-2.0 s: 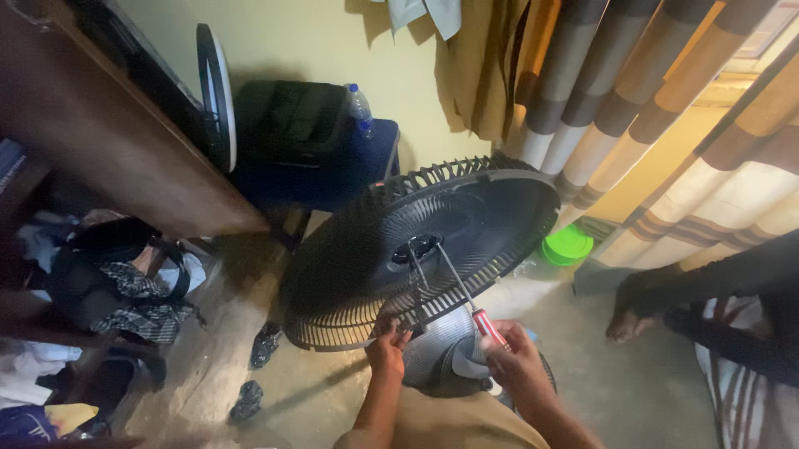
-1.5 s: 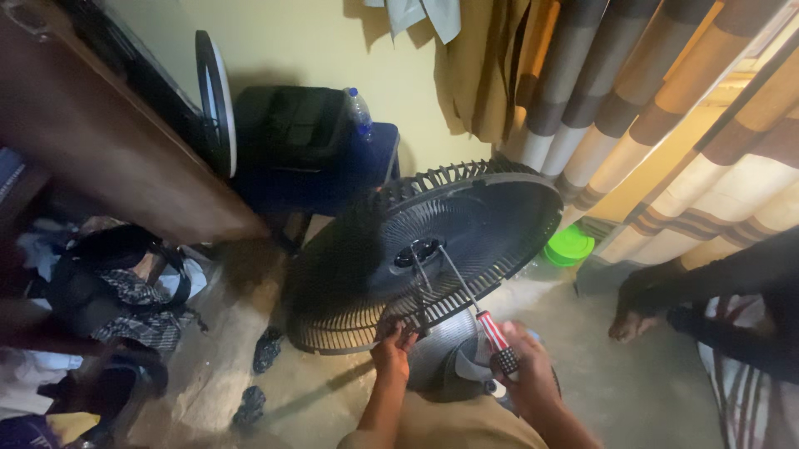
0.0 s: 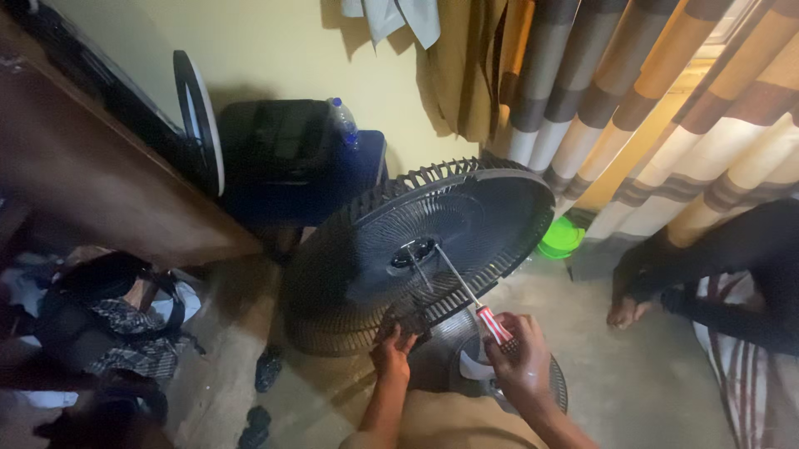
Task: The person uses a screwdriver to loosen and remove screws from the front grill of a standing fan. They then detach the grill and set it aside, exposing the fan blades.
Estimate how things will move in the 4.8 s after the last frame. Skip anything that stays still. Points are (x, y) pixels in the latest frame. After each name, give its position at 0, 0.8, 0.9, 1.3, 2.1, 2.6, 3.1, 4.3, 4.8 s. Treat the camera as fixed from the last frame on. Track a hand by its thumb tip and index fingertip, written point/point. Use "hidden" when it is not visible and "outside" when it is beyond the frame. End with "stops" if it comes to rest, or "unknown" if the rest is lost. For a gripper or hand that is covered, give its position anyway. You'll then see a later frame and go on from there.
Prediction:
left hand: (397, 327)/(391, 324) (395, 333)/(379, 338) (393, 329)/(386, 339) (393, 333)/(383, 330) (397, 330)/(390, 325) (398, 327)/(392, 318) (399, 328)/(391, 318) (393, 320)/(404, 325) (387, 317)/(410, 330)
right hand: (492, 344)/(501, 321) (489, 343)/(500, 329) (491, 340)/(499, 327) (492, 349)/(504, 330) (491, 340)/(499, 325) (487, 346)/(497, 331) (487, 333)/(480, 322) (475, 347)/(483, 327) (485, 334)/(492, 317)

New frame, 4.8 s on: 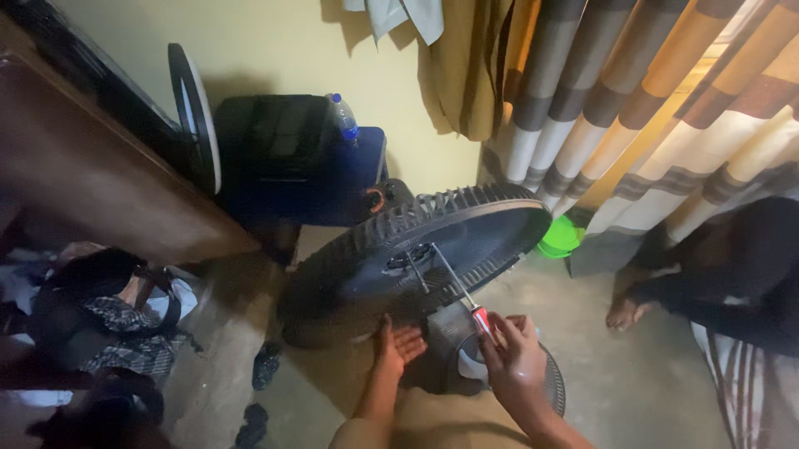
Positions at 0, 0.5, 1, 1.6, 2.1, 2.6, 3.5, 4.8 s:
left hand: (386, 315)/(409, 328) (395, 287)/(401, 285) (420, 264)/(427, 271) (416, 266)/(422, 270) (454, 288)/(460, 293) (449, 288)/(460, 289) (465, 296)/(482, 284) (460, 295)/(469, 292)
right hand: (486, 336)/(493, 319) (481, 333)/(488, 319) (485, 341)/(488, 314) (479, 336)/(480, 313) (483, 323)/(469, 317) (483, 325)/(467, 320) (501, 318)/(487, 318) (479, 338)/(493, 320)

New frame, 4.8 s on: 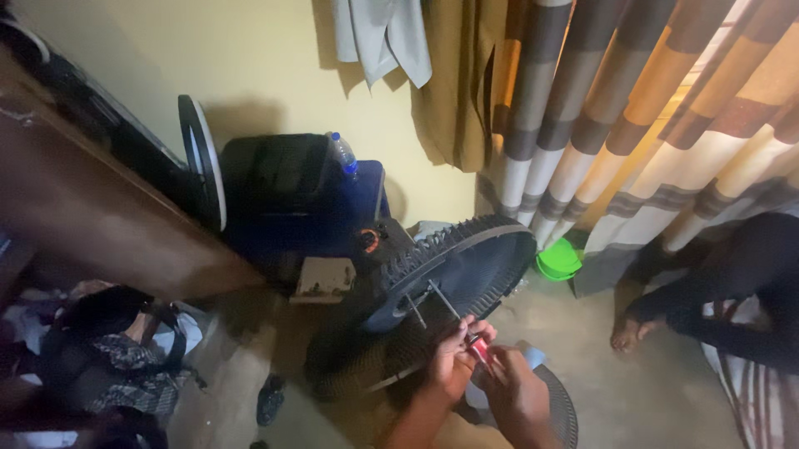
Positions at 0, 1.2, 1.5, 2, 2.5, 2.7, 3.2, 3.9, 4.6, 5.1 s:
screwdriver with red-and-white striped handle: (466, 329) (470, 326) (468, 328) (472, 330) (465, 332) (471, 336) (466, 335) (474, 345) (478, 367) (481, 360)
black standing fan with round grill: (417, 298) (417, 298) (417, 298) (417, 298) (417, 298) (417, 298) (417, 298) (417, 298) (435, 321) (436, 321)
left hand: (461, 325)/(470, 322) (463, 322)/(475, 319) (461, 317)/(469, 317) (417, 303)/(431, 306) (418, 312)/(429, 305) (450, 315)/(459, 304) (448, 313)/(455, 302) (432, 349)/(430, 323) (400, 384)/(402, 387) (410, 369)/(424, 358)
right hand: (480, 371)/(494, 352) (492, 360)/(488, 347) (481, 368)/(496, 340) (482, 362)/(490, 342) (477, 365)/(477, 352) (475, 371)/(490, 337) (470, 370)/(478, 336) (479, 378)/(474, 340) (477, 370)/(462, 352) (477, 380)/(463, 339)

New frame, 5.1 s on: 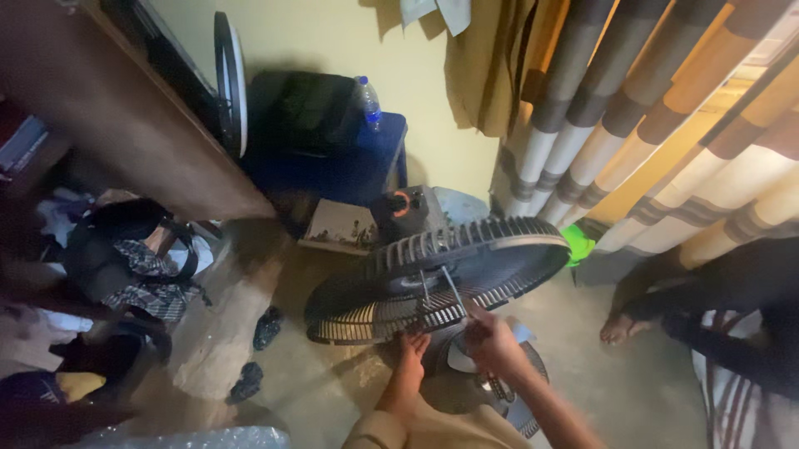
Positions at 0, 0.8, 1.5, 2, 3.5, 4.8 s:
screwdriver with red-and-white striped handle: (469, 319) (491, 302) (470, 303) (468, 286) (465, 335) (648, 431)
black standing fan with round grill: (432, 277) (414, 273) (420, 252) (416, 249) (408, 248) (413, 253)
left hand: (400, 321)/(415, 314) (372, 329)/(378, 334) (352, 309)/(351, 306) (334, 297)/(332, 296) (317, 290)/(319, 287) (317, 294)/(319, 292)
right hand: (462, 337)/(455, 297) (487, 307)/(488, 295) (459, 306)/(461, 302) (458, 289)/(458, 278) (440, 339)/(434, 341) outside

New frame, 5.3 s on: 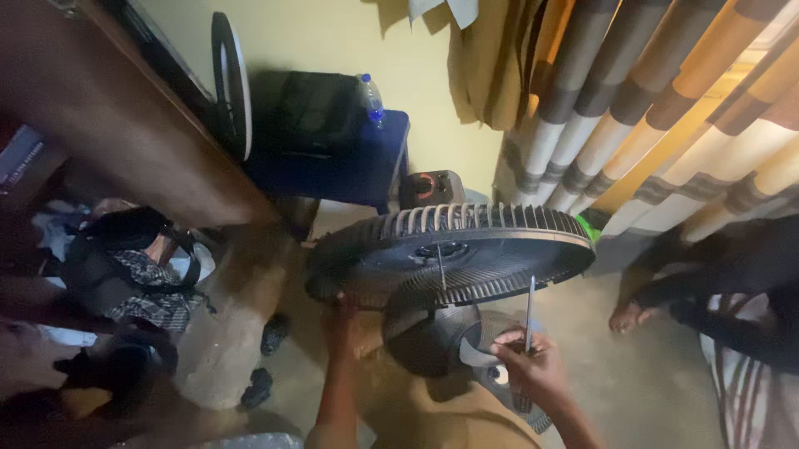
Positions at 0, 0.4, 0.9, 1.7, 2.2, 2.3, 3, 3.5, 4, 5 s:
screwdriver with red-and-white striped handle: (528, 343) (534, 351) (595, 325) (482, 315) (469, 291) (466, 293) (473, 260) (473, 253) (473, 248) (470, 244)
black standing fan with round grill: (441, 251) (437, 249) (437, 251) (435, 260) (449, 258) (442, 256) (449, 232) (449, 225) (449, 219) (442, 214)
left hand: (341, 293)/(346, 296) (338, 290)/(343, 293) (345, 288)/(351, 290) (346, 300)/(367, 310) (366, 303)/(377, 310) (384, 303)/(393, 300) (409, 237)/(407, 240) (412, 228)/(409, 240) (411, 223)/(409, 231) (374, 274)/(370, 269)
right hand: (495, 348)/(499, 347) (506, 358)/(509, 359) (556, 316)/(568, 289) (459, 312)/(456, 310) (449, 291)/(450, 294) (448, 289)/(448, 291) (456, 261)/(460, 267) (456, 253)/(458, 254) (457, 249)/(459, 252) (454, 246)/(455, 248)

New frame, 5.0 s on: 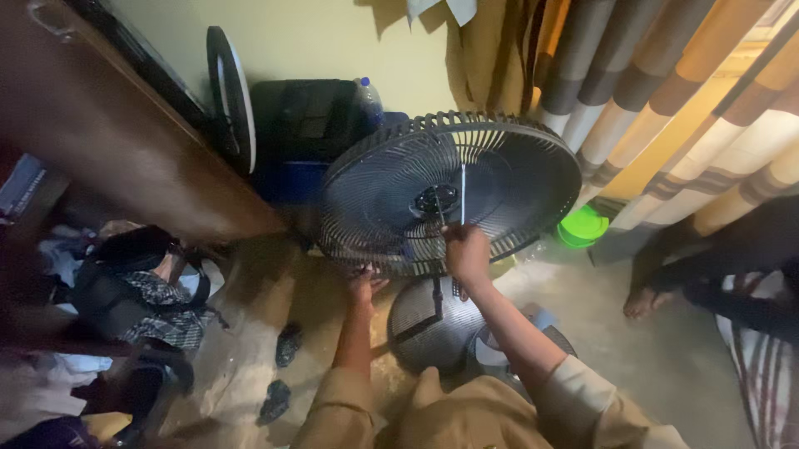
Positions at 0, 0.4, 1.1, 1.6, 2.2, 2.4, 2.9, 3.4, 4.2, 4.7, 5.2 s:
screwdriver with red-and-white striped handle: (462, 226) (459, 229) (462, 230) (461, 231) (460, 236) (456, 240) (455, 253) (445, 264) (435, 292) (435, 300) (438, 303)
black standing fan with round grill: (436, 202) (433, 204) (434, 205) (433, 208) (433, 208) (429, 208) (421, 211) stops
left hand: (373, 268)/(370, 264) (362, 266)/(362, 265) (360, 267)/(356, 264) (361, 265)/(360, 261) (405, 271)/(414, 272) (432, 253)/(442, 249) (430, 253)/(441, 254) (422, 270)/(436, 271) (395, 264)/(402, 259) (401, 264)/(406, 262) (404, 264)/(410, 265)
right hand: (447, 229)/(448, 231) (443, 231)/(446, 234) (448, 232)/(447, 232) (444, 236)/(446, 238) (441, 240)/(446, 244) (442, 241)/(445, 238) (434, 252)/(443, 250) (428, 272)/(428, 263) (434, 293)/(438, 313) (434, 304)/(439, 323) (435, 305)/(442, 321)

